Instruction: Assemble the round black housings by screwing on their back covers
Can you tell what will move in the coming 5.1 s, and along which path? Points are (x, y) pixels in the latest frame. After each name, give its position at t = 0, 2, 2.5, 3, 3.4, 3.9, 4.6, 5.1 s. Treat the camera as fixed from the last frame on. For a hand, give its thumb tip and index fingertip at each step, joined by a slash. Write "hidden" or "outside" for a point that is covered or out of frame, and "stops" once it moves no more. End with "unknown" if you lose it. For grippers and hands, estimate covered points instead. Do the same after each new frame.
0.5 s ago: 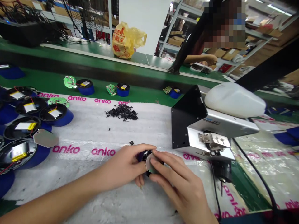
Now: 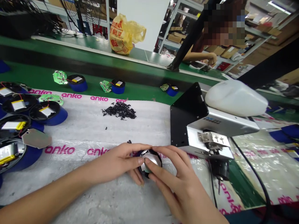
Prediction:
round blue and black housing: (149, 164) hidden hidden hidden (150, 165) (147, 168) (142, 166) (139, 167)
round black back cover: hidden hidden (262, 145) (246, 193) (187, 176) (173, 170) (149, 169) (147, 166)
black electric screwdriver: (221, 167) (238, 153) (231, 161) stops
right hand: (155, 172)/(146, 161) (229, 143)/(242, 135) (253, 150)/(257, 132) (249, 214)/(259, 168) (188, 197)/(171, 164) (169, 188)/(172, 155) (152, 183)/(143, 156) (148, 179)/(141, 153)

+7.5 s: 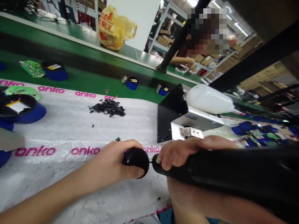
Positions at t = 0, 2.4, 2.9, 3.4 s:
round blue and black housing: (133, 162) (142, 175) (142, 176) (141, 174)
round black back cover: (137, 162) (148, 176) stops
black electric screwdriver: (224, 171) (222, 170) (200, 165) (259, 137)
left hand: (145, 171)/(147, 160) (152, 207)/(155, 158) (152, 204)/(157, 166) (152, 198)/(159, 164)

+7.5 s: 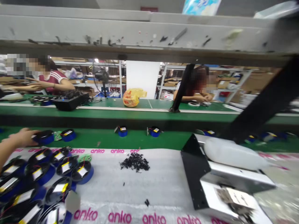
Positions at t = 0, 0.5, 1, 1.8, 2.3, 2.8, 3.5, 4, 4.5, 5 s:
round blue and black housing: hidden (85, 155) outside outside stops
green circuit board with grey back: hidden hidden (157, 223) outside outside outside outside (159, 223) outside (167, 217)
white plastic glue bottle: (234, 154) (234, 154) (234, 154) (261, 208) outside outside (233, 154) stops

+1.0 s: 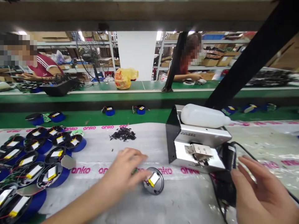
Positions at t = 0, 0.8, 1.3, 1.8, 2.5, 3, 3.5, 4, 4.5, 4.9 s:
green circuit board with grey back: (135, 171) (136, 172) (136, 172) (136, 172) (136, 172) (137, 170) (139, 178) (142, 166) stops
white plastic glue bottle: (204, 116) (211, 151) (217, 178) (229, 185) (199, 114) stops
left hand: (148, 171)/(147, 157) (126, 145)/(131, 145) (128, 144)/(129, 142) (130, 145)/(129, 142) (130, 152)/(130, 150) (129, 150)/(129, 146) (132, 157)/(133, 154) (133, 160)/(136, 158) stops

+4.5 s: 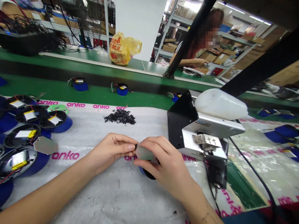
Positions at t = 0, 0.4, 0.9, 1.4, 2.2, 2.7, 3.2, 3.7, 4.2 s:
green circuit board with grey back: (145, 153) (144, 152) (149, 152) (164, 167) (164, 171) (151, 167) stops
left hand: (137, 147)/(139, 145) (138, 148)/(140, 147) (144, 148)/(142, 138) (156, 177)/(156, 145) (158, 160)/(154, 161) (148, 170)/(154, 154) (151, 160)/(155, 155) (154, 160)/(156, 156) (153, 156)/(157, 156)
right hand: (137, 160)/(139, 147) (137, 159)/(137, 149) (150, 157)/(140, 141) (163, 174)/(159, 157) (164, 177)/(161, 159) (156, 175)/(150, 164) (158, 176)/(149, 164) (163, 177)/(150, 166) (156, 169)/(151, 162)

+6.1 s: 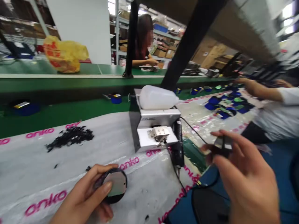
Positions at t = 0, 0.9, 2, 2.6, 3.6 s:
round blue and black housing: hidden (110, 191) (108, 193) (100, 196) (99, 197)
round black back cover: (221, 148) (134, 181) (126, 193) (108, 194) (104, 196)
right hand: (206, 146)/(211, 128) (136, 194)/(130, 170) (137, 195)/(115, 194) (122, 200)/(89, 184) (114, 202)/(92, 185)

